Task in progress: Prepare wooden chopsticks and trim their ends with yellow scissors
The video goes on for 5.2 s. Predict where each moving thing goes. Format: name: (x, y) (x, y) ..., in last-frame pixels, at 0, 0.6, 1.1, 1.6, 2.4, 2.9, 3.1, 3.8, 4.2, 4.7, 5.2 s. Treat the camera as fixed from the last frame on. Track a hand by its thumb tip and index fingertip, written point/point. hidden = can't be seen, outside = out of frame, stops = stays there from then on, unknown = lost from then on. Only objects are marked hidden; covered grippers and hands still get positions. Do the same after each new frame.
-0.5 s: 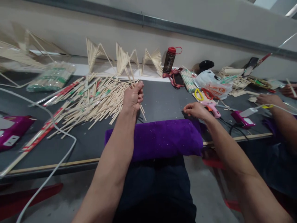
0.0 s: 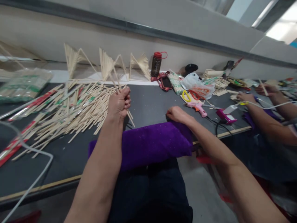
pair of wooden chopsticks: (123, 99) (128, 96) (131, 93) (132, 94) (130, 94) (125, 94) (126, 98) stops
left hand: (132, 89)/(129, 93) (140, 91)/(135, 94) (141, 91)/(136, 96) (141, 92)/(136, 96) (142, 92)/(136, 95) (135, 89)/(132, 94) (135, 89)/(132, 94) (138, 91)/(135, 95) stops
right hand: (169, 115)/(168, 118) (207, 72)/(205, 73) (200, 73)/(201, 74) (207, 76)/(209, 77) (186, 118)/(186, 117) (177, 102)/(173, 102) (175, 112)/(169, 111) (172, 111)/(170, 113) (175, 114)/(170, 115) (175, 115)/(173, 115) (174, 114)/(173, 115)

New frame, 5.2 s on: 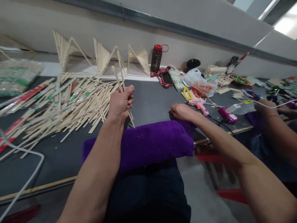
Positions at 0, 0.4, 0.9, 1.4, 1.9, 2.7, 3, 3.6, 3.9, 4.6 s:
pair of wooden chopsticks: (124, 95) (125, 95) (126, 95) (141, 97) (137, 96) (150, 92) (146, 96) (132, 92) (131, 93) (130, 87)
left hand: (135, 87)/(132, 92) (135, 87)/(133, 91) (136, 88)/(135, 92) (149, 99)/(150, 102) (145, 103)/(142, 105) (149, 107)/(151, 106) (148, 104)/(147, 108) (139, 97)/(136, 101) (138, 97)/(136, 100) (138, 94)/(137, 97)
right hand: (174, 112)/(172, 113) (200, 86)/(197, 87) (211, 74)/(209, 74) unknown

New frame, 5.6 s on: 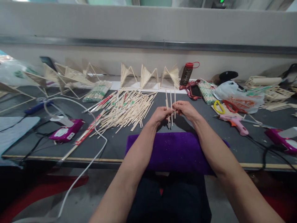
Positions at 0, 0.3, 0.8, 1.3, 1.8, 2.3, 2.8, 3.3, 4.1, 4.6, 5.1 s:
pair of wooden chopsticks: (173, 104) (173, 105) (170, 104) (174, 102) (173, 103) (171, 105) (168, 109) (160, 104) (167, 103) (157, 105) (154, 100)
single wooden chopstick: (168, 111) (166, 110) (163, 107) (160, 110) (154, 107) (154, 110) (153, 114) (153, 119) stops
left hand: (175, 110)/(174, 113) (173, 108)/(173, 110) (172, 106)/(170, 106) (164, 111)/(163, 108) (154, 112)/(154, 109) (155, 106)/(155, 105) (169, 107)/(169, 108) (163, 104)/(162, 106) (168, 109)/(169, 109) (158, 102)/(157, 104) (157, 99)/(156, 102)
right hand: (173, 105)/(174, 108) (174, 105)/(177, 108) (169, 111)/(170, 113) (171, 107)/(172, 110) (170, 110)/(172, 111) (169, 110)/(171, 112) (167, 113)/(170, 117) (164, 117)/(166, 121) (167, 117)/(166, 119) (167, 112)/(167, 117) (166, 113)/(166, 116)

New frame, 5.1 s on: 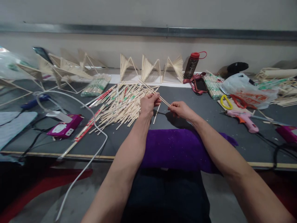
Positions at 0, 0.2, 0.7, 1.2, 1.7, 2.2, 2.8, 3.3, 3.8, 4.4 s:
pair of wooden chopsticks: (156, 94) (157, 93) (158, 91) (155, 89) (152, 90) (151, 93) (151, 93) (159, 92) (156, 96) (163, 98)
left hand: (160, 93)/(159, 96) (162, 92)/(161, 96) (165, 93)/(165, 95) (162, 91)/(163, 93) (157, 88)/(157, 93) (155, 89)/(154, 94) (155, 91)/(155, 95) (165, 93)/(163, 96) (155, 92)/(154, 96) (163, 92)/(162, 96)
right hand: (169, 108)/(169, 111) (170, 108)/(169, 111) (170, 107)/(170, 110) (171, 104)/(170, 106) (170, 106)/(169, 106) (169, 105)/(168, 106) (169, 103)/(169, 105) (171, 106)/(171, 107) (173, 102)/(172, 102) (173, 104)/(172, 104)

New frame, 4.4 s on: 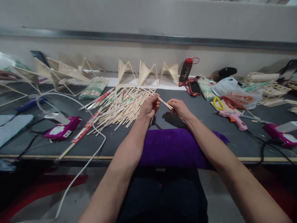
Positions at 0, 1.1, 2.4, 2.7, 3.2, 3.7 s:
pair of wooden chopsticks: (160, 100) (154, 98) (155, 97) (155, 98) (156, 94) (163, 98)
left hand: (159, 94)/(159, 97) (159, 96)/(157, 101) (159, 96)/(156, 100) (159, 96)/(157, 98) (165, 97)/(163, 100) (166, 103)/(167, 108)
right hand: (169, 105)/(168, 105) (170, 102)/(173, 105) (176, 115)/(176, 117) (169, 118)/(168, 118) (246, 78)/(248, 82) (162, 97)/(160, 96)

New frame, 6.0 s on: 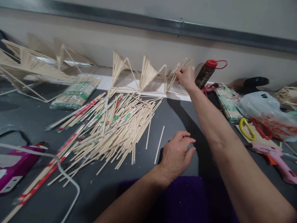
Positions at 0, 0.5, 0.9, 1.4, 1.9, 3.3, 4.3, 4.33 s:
left hand: (193, 149)/(196, 143) (192, 148)/(196, 144) (192, 149)/(196, 144) (192, 148)/(196, 145) (189, 72)/(191, 70) (177, 60)/(178, 62) stops

